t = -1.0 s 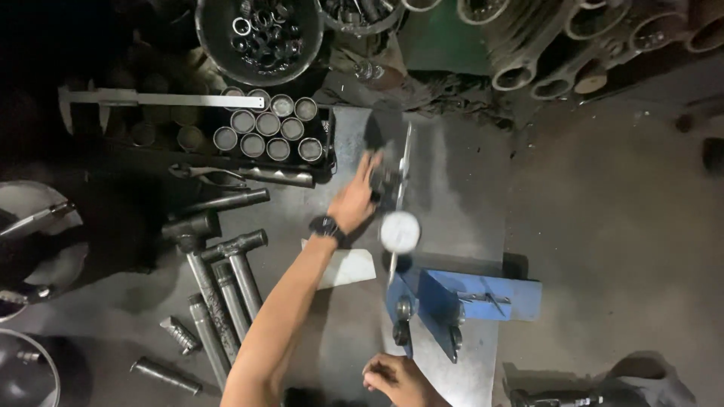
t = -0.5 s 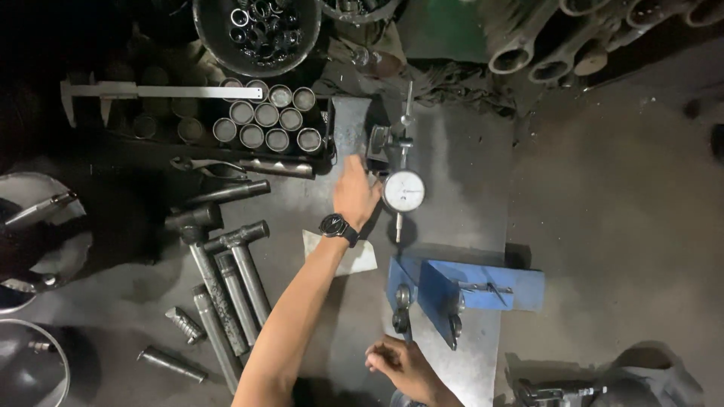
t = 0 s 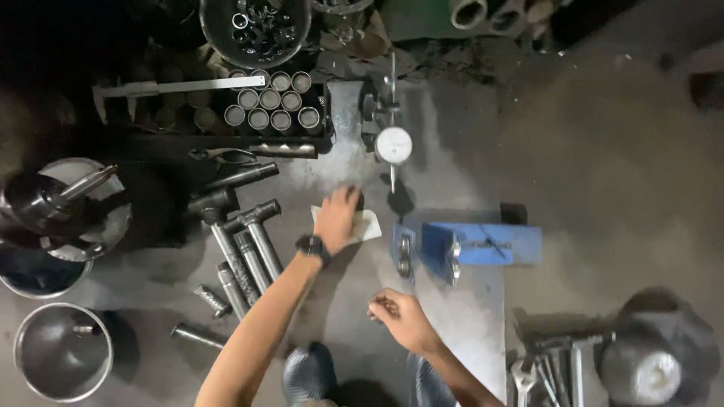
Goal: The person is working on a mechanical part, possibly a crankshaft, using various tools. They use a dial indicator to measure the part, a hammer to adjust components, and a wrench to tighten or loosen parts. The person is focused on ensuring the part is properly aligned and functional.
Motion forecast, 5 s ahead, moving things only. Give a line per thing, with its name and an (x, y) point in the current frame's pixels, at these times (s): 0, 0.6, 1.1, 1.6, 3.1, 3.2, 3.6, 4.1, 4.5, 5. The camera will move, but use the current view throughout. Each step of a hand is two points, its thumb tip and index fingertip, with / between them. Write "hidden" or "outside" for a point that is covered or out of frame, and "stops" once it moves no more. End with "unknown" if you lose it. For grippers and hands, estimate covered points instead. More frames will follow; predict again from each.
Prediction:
white folded paper: (351, 226) (393, 319) (419, 255) (414, 255) hidden hidden hidden hidden hidden hidden
left hand: (363, 215)/(353, 189) (396, 294)/(366, 267) (422, 284)/(390, 244) (399, 255)/(388, 227) unknown
right hand: (373, 309)/(371, 310) (392, 351)/(403, 350) (449, 284)/(461, 282) (486, 267)/(481, 218) unknown

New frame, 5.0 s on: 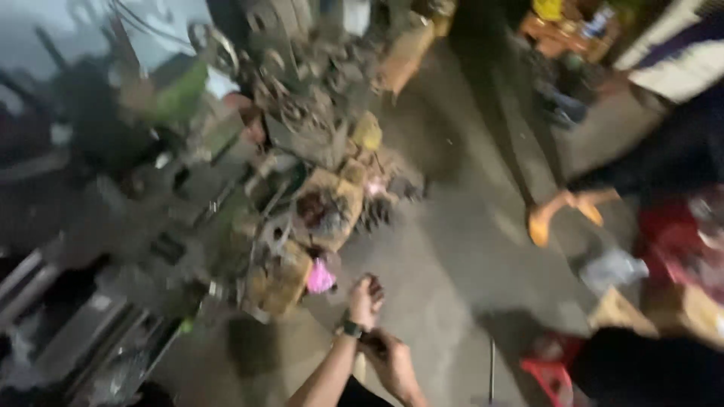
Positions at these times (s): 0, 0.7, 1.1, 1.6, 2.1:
left hand: (366, 274)/(371, 277) (494, 95)/(494, 100) (532, 29)/(530, 34) (645, 5)/(644, 12) outside/(720, 30)
right hand: (358, 347)/(365, 338) (504, 108)/(508, 104) (535, 47)/(535, 44) (639, 17)/(636, 22) outside

